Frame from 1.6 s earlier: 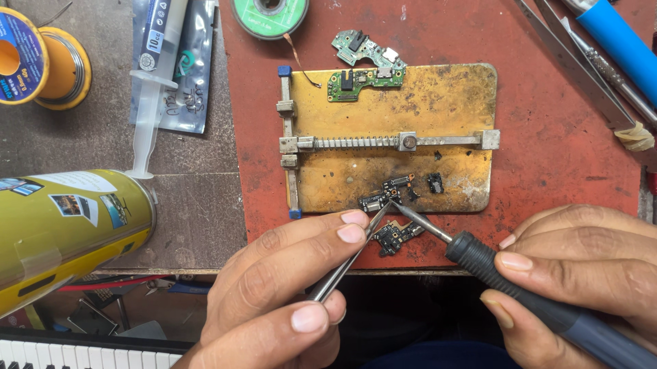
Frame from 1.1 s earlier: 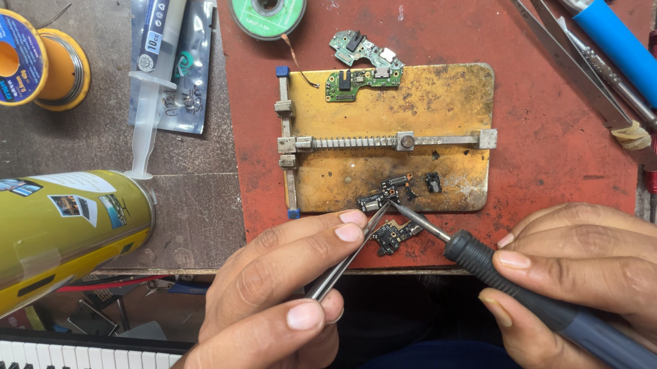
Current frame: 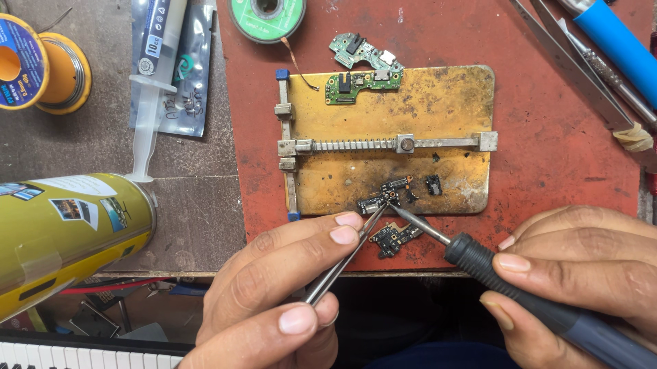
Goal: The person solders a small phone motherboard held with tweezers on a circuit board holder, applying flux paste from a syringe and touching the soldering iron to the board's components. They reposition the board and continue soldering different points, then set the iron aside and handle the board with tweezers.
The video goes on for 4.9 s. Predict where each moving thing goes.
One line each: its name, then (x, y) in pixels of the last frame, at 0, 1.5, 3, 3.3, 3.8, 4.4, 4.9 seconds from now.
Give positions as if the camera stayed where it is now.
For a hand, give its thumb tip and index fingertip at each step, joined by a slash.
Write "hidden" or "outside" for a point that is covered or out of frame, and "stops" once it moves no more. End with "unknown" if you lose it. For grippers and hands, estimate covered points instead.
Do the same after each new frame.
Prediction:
left hand: (335, 291)/(304, 286) (340, 287)/(292, 295) (336, 294)/(289, 297) (334, 295)/(284, 301) (336, 291)/(286, 297) stops
right hand: (481, 287)/(511, 252) (484, 291)/(521, 251) (490, 292)/(527, 253) (491, 288)/(526, 252) (486, 293)/(522, 251) (485, 286)/(517, 249) (483, 283)/(516, 249)

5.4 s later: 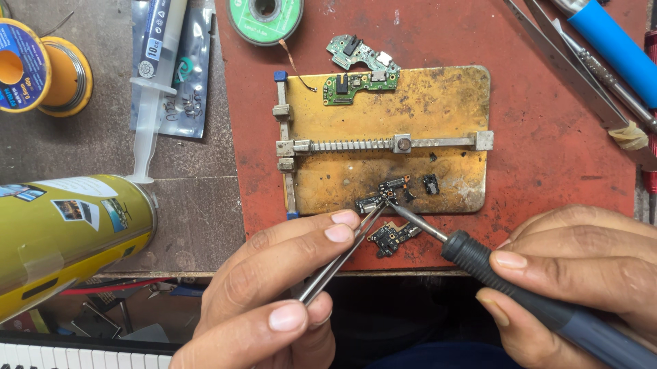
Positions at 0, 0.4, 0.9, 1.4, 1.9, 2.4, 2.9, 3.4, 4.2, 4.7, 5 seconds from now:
grey-blue soldering iron: (550, 313) (564, 311) (567, 293) (559, 285) stops
long metal tweezers: (310, 289) (291, 310) (278, 281) (275, 262) (273, 265) (273, 265) (273, 267) (271, 269) stops
left hand: (327, 288)/(279, 298) (329, 275)/(289, 283) (325, 245)/(296, 246) (319, 230)/(290, 231) (317, 231)/(283, 236) (319, 233)/(284, 233) (321, 232)/(289, 234) (321, 236)/(285, 238) stops
right hand: (479, 282)/(508, 247) (477, 275)/(497, 237) (465, 247)/(482, 216) (455, 240)/(468, 209) stops

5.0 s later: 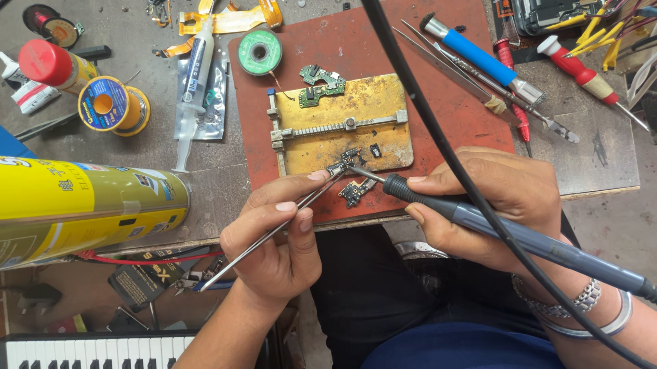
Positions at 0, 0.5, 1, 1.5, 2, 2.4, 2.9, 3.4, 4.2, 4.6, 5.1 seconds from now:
grey-blue soldering iron: (490, 225) (490, 225) (489, 226) (492, 225) (491, 226) (491, 226) (491, 225) (494, 225) (495, 203) (491, 197) (480, 194)
long metal tweezers: (272, 232) (270, 231) (271, 231) (273, 230) (273, 230) (273, 230) (272, 232) (273, 230) (279, 212) (284, 207) (288, 204)
left hand: (308, 209)/(281, 203) (306, 208)/(278, 206) (307, 208)/(283, 202) (307, 206)/(284, 202) (309, 207)/(287, 202) (309, 208)/(286, 202) (308, 209)/(279, 204) (308, 208)/(280, 203) (311, 194)/(288, 191) (311, 192)/(290, 189) (314, 192)/(292, 186)
right hand: (416, 208)/(418, 180) (416, 208)/(418, 179) (416, 207)/(416, 179) (417, 208)/(416, 178) (416, 207)/(417, 179) (418, 208)/(417, 179) (418, 207)/(419, 175) (419, 206)/(420, 174) (417, 189)/(419, 162) (417, 184)/(418, 160) (414, 183)/(413, 159)

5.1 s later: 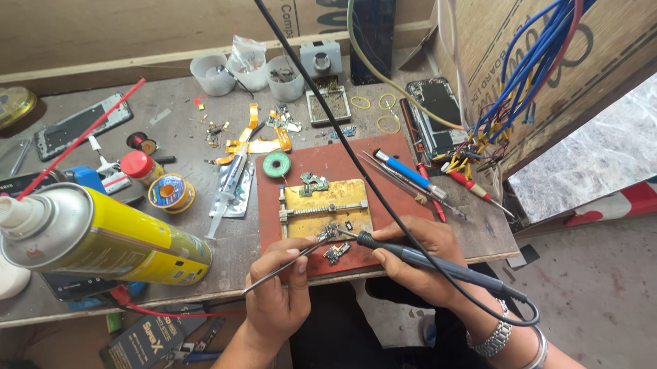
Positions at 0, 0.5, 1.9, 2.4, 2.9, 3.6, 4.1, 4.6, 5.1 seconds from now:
grey-blue soldering iron: (430, 262) (427, 261) (432, 268) (432, 269) (419, 262) (417, 262) (419, 261) (411, 261) (410, 262)
long metal tweezers: (284, 266) (284, 265) (280, 270) (281, 271) (280, 266) (278, 264) (279, 266) (271, 267) (270, 267)
left hand: (304, 259)/(289, 251) (305, 259)/(289, 250) (302, 260)/(286, 253) (302, 261)/(286, 254) (297, 256)/(286, 250) (295, 255)/(282, 247) (298, 260)/(284, 250) (292, 259)/(275, 251) (290, 260)/(272, 252)
right hand: (381, 255)/(380, 237) (379, 255)/(378, 237) (381, 259)/(381, 239) (381, 261)/(381, 242) (373, 257)/(374, 239) (369, 254)/(371, 237) (371, 254)/(373, 238) (366, 254)/(368, 239) (365, 256)/(367, 240)

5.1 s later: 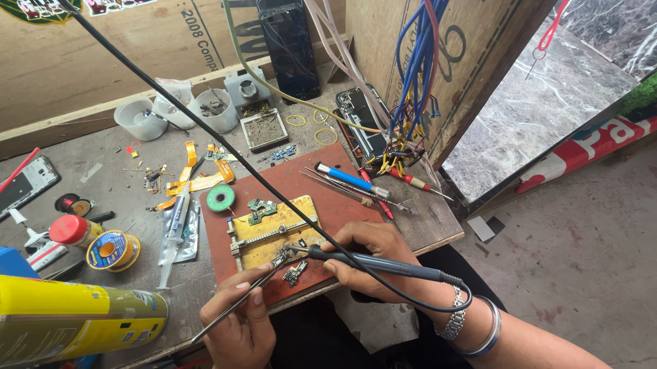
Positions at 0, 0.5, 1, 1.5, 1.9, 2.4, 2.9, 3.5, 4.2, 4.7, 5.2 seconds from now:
grey-blue soldering iron: (376, 263) (376, 263) (377, 264) (378, 264) (378, 264) (378, 264) (377, 263) (408, 242) (404, 246) (402, 252) (402, 252)
left hand: (258, 290)/(237, 286) (259, 290)/(238, 285) (259, 290)/(239, 287) (260, 291)/(239, 288) (260, 291)/(241, 288) (258, 292)/(239, 288) (253, 295)/(226, 278) (256, 288)/(239, 263) (266, 281)/(258, 275) stops
right hand: (332, 268)/(331, 252) (332, 268)/(331, 252) (333, 268)/(332, 252) (333, 268)/(333, 252) (333, 268)/(332, 253) (333, 268)/(332, 251) (332, 261)/(329, 239) (349, 250)/(345, 230) (347, 255)/(341, 240) (345, 259)/(338, 241) (342, 261)/(335, 243)

